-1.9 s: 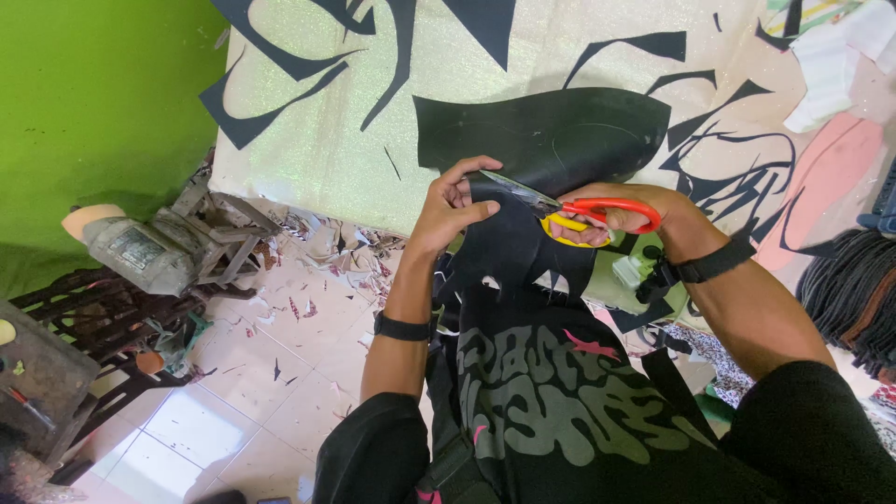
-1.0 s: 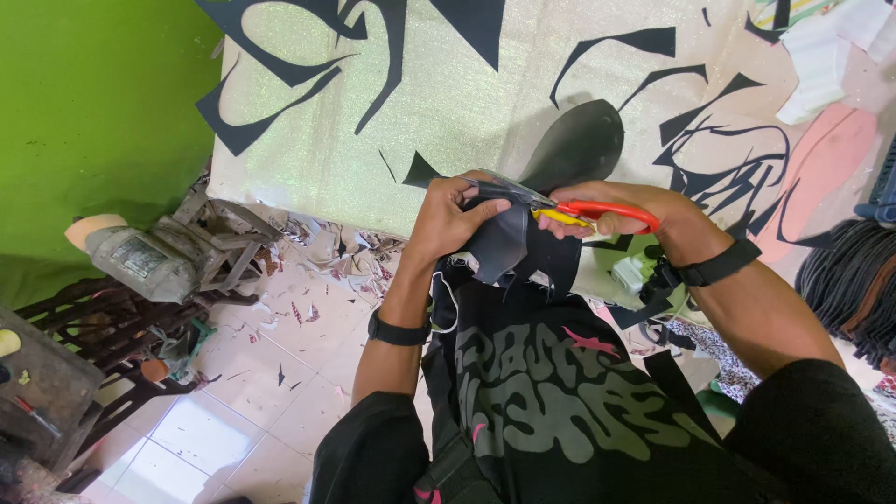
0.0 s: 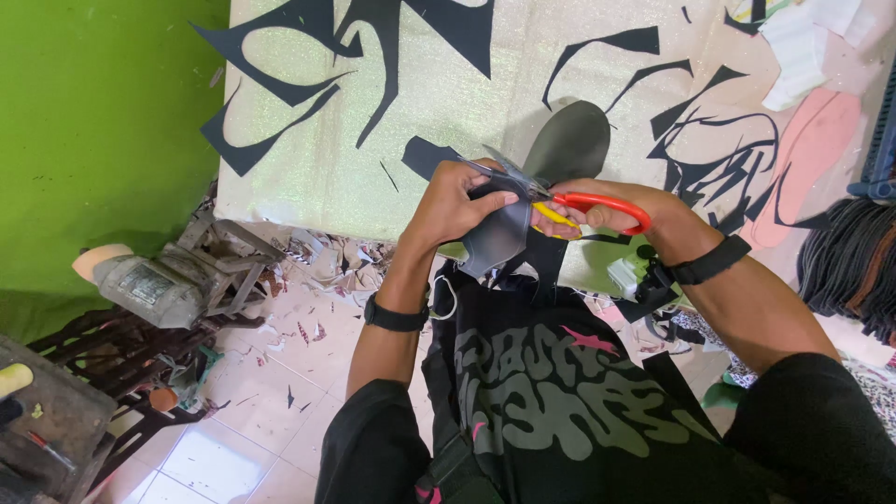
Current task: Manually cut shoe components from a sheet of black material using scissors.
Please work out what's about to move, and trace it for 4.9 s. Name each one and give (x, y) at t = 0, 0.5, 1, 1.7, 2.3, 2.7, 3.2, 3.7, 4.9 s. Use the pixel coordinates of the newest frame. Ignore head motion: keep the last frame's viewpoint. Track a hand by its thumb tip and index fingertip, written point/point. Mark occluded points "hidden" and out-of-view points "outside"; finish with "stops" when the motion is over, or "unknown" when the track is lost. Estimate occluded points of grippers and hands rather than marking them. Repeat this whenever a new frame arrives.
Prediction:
scissors with red and yellow handles: (546, 197) (558, 185) (571, 183) (579, 174) (530, 195) (525, 194) (523, 200) (521, 203) (511, 205)
large black material sheet: (540, 182) (553, 166) (578, 158) (600, 145) (555, 148) (530, 166) (532, 167) (526, 168) (504, 179)
left hand: (514, 199)/(510, 187) (523, 184)/(516, 169) (538, 177)/(543, 157) (543, 163)/(547, 126) (500, 181)/(499, 168) (493, 201)/(491, 160) (499, 203)/(491, 168) (498, 204)/(491, 174) (493, 214)/(484, 179)
right hand: (567, 206)/(541, 226) (589, 214)/(571, 210) (590, 209)/(566, 216) (589, 207)/(566, 200) (528, 215)/(522, 208) (531, 209)/(517, 221) (542, 227)/(519, 218) (543, 219)/(526, 222) (521, 230)/(513, 228)

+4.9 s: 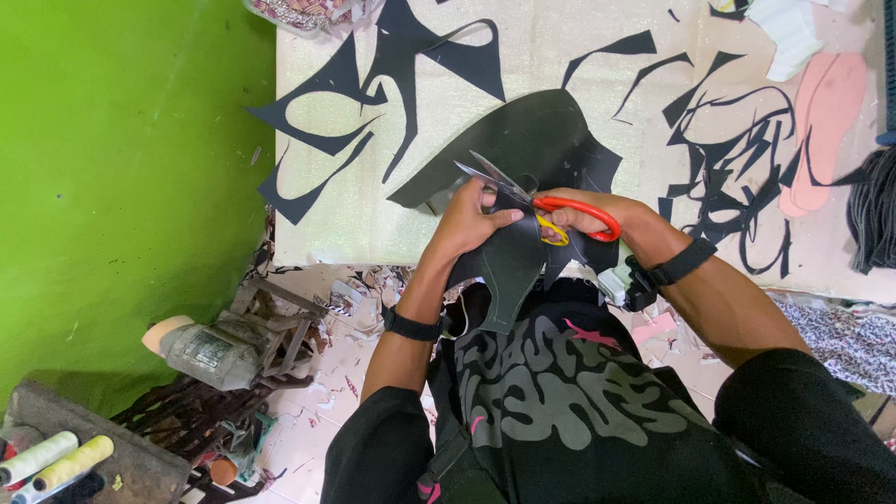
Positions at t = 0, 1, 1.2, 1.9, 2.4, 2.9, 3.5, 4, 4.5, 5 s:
scissors with red and yellow handles: (535, 204) (657, 228) (699, 232) (884, 192) outside (880, 191) (788, 219) (708, 205) (664, 199) (643, 226)
large black material sheet: (525, 179) (542, 220) (460, 178) stops
black shoe piece with traced outline: hidden (555, 155) (591, 133) (789, 140) (802, 201) (689, 130) (644, 114) (581, 120) (554, 110) (554, 113)
left hand: (519, 216)/(505, 187) (513, 140)/(502, 160) (534, 125)/(535, 126) (730, 173)/(702, 137) (751, 244)/(771, 188) (740, 184)/(701, 130) (721, 150)/(648, 106) (654, 141)/(618, 115) (637, 136)/(614, 112) (646, 133)/(634, 125)
right hand: (548, 224)/(540, 226) (641, 256)/(663, 239) (678, 258)/(684, 250) (811, 214)/(837, 183) outside (845, 226)/(851, 186) (750, 275)/(753, 218) (716, 276)/(658, 194) (660, 258)/(619, 187) (627, 289)/(599, 227)

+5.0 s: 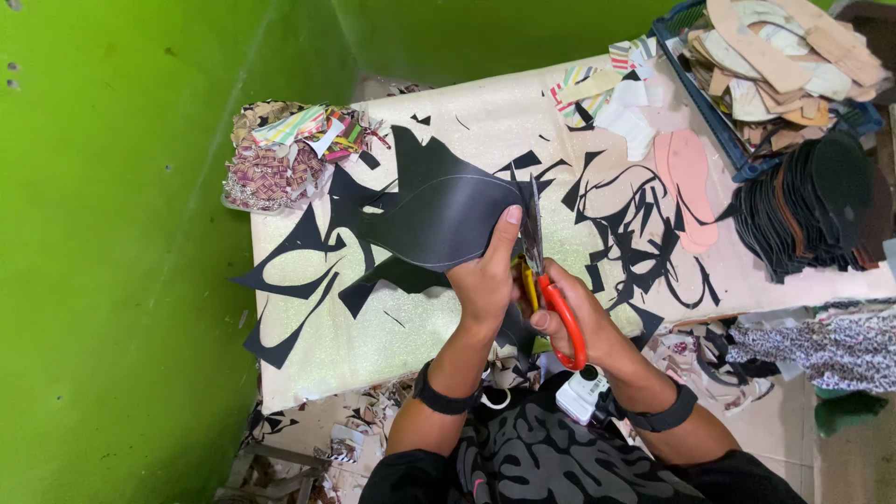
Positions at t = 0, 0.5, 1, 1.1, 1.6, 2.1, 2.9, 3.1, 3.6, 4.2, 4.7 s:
scissors with red and yellow handles: (539, 273) (534, 275) (545, 276) (549, 276) (544, 282) (548, 282) (557, 289) (560, 289) (569, 298) (567, 298) (560, 294)
black shoe piece with traced outline: (448, 216) (441, 232) (447, 232) (455, 236) (449, 227) (444, 232) (448, 232) (450, 232) (462, 229) (463, 227) (467, 223)
left hand: (511, 212)/(503, 209) (509, 220)/(510, 224) (523, 226)/(525, 237) (532, 230)/(530, 231) (508, 223)/(513, 231) (510, 229)/(515, 241) (521, 240)/(524, 242) (521, 244)/(524, 243) (530, 254)/(530, 254) (529, 263)/(526, 264) (526, 263)/(528, 266)
right hand: (537, 320)/(517, 283) (542, 323)/(507, 266) (546, 331)/(514, 278) (544, 336)/(516, 265) (551, 338)/(524, 286) (555, 333)/(519, 285) (569, 341)/(528, 296) (574, 339)/(536, 300) (572, 350)/(545, 308) (577, 348)/(550, 311) (573, 359)/(532, 305)

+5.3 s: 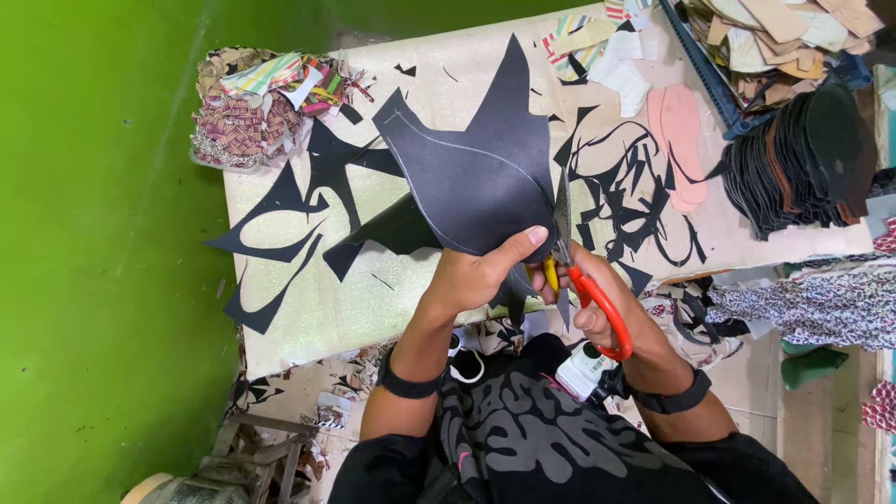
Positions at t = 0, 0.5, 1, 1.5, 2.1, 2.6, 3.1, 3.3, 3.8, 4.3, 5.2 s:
scissors with red and yellow handles: (566, 260) (560, 260) (558, 262) (564, 265) (563, 261) (562, 256) (562, 249) (563, 249) (558, 240) (542, 230) (551, 228)
black shoe piece with traced outline: (473, 183) (480, 178) (481, 172) (483, 176) (491, 174) (486, 172) (494, 174) (492, 172) (488, 169) (483, 163) (492, 160)
left hand: (538, 234)/(542, 245) (543, 236)/(543, 240) (529, 211)/(521, 200) (532, 214)/(521, 197) (534, 217)/(527, 204) (533, 213)/(527, 196) (533, 215)/(533, 207) (532, 214)/(531, 202) (531, 214)/(526, 205) (510, 180)/(503, 178) (518, 182)/(513, 176)
right hand: (591, 323)/(532, 262) (566, 317)/(525, 258) (567, 319)/(523, 252) (575, 315)/(528, 267) (569, 314)/(526, 262) (568, 304)/(533, 261) (559, 305)/(528, 253) (565, 293)/(533, 257) (558, 288)/(532, 245) (539, 275)/(508, 223) (551, 262)/(523, 227)

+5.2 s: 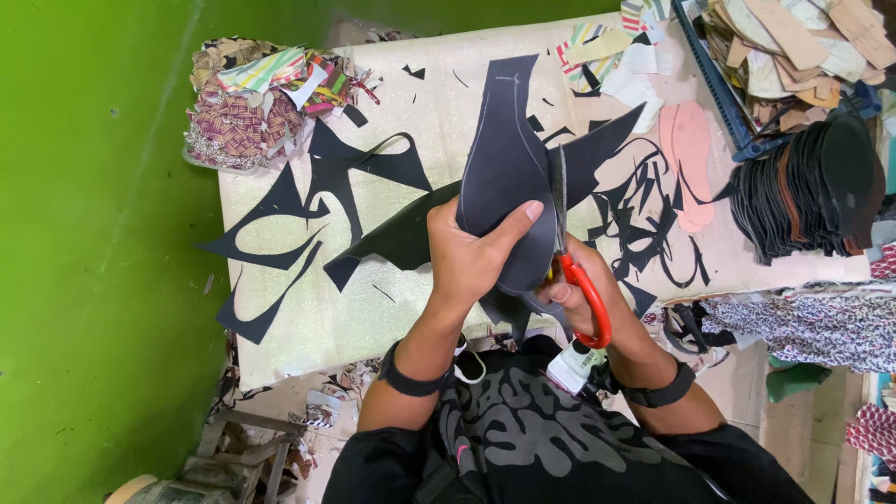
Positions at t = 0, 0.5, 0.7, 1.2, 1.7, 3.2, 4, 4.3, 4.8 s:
scissors with red and yellow handles: (561, 251) (561, 250) (562, 251) (553, 256) (556, 264) (558, 273) (559, 280) stops
black shoe piece with traced outline: (505, 179) (508, 187) (509, 193) (499, 206) (507, 221) (520, 249) (522, 262) (523, 267) (525, 275)
left hand: (531, 206)/(527, 198) (533, 211)/(524, 208) (536, 218)/(528, 210) (514, 203)/(512, 188) (517, 214)/(515, 214) (528, 246)/(523, 242) (532, 260)/(528, 261) (534, 266)/(529, 262) (524, 223)/(505, 242)
right hand: (561, 291)/(531, 244) (555, 302)/(530, 241) (559, 301)/(533, 250) (556, 308)/(537, 271) (566, 319)/(520, 244) (559, 340)/(532, 266) (555, 347)/(527, 270) (558, 343)/(528, 272) (561, 342)/(523, 269)

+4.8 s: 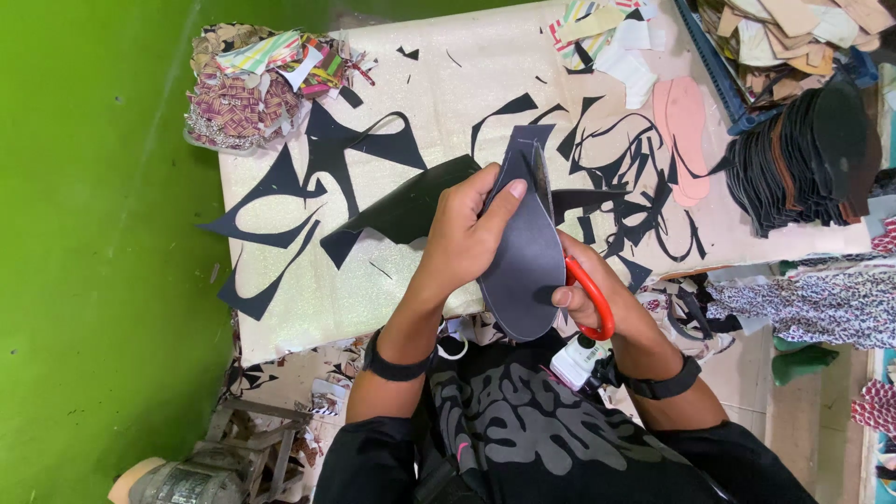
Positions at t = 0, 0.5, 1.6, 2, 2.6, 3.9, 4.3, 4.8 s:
scissors with red and yellow handles: (559, 248) (562, 248) (555, 235) (554, 227) (554, 217) (563, 213) stops
black shoe piece with traced outline: (524, 238) (529, 253) (526, 251) (526, 246) (525, 226) (543, 231) (534, 238) (539, 251)
left hand: (521, 186)/(503, 207) (524, 196)/(513, 217) (518, 193)/(508, 224) (518, 189)/(501, 223) (514, 158)/(498, 185) (535, 173)/(518, 205) (533, 176)/(514, 205) (539, 185)/(520, 212)
right hand: (560, 302)/(522, 241) (565, 292)/(524, 251) (571, 276)/(519, 256) (570, 269)/(522, 251) (561, 259)/(517, 229) (580, 240)/(516, 214) (574, 245)/(520, 227) (576, 246)/(523, 215)

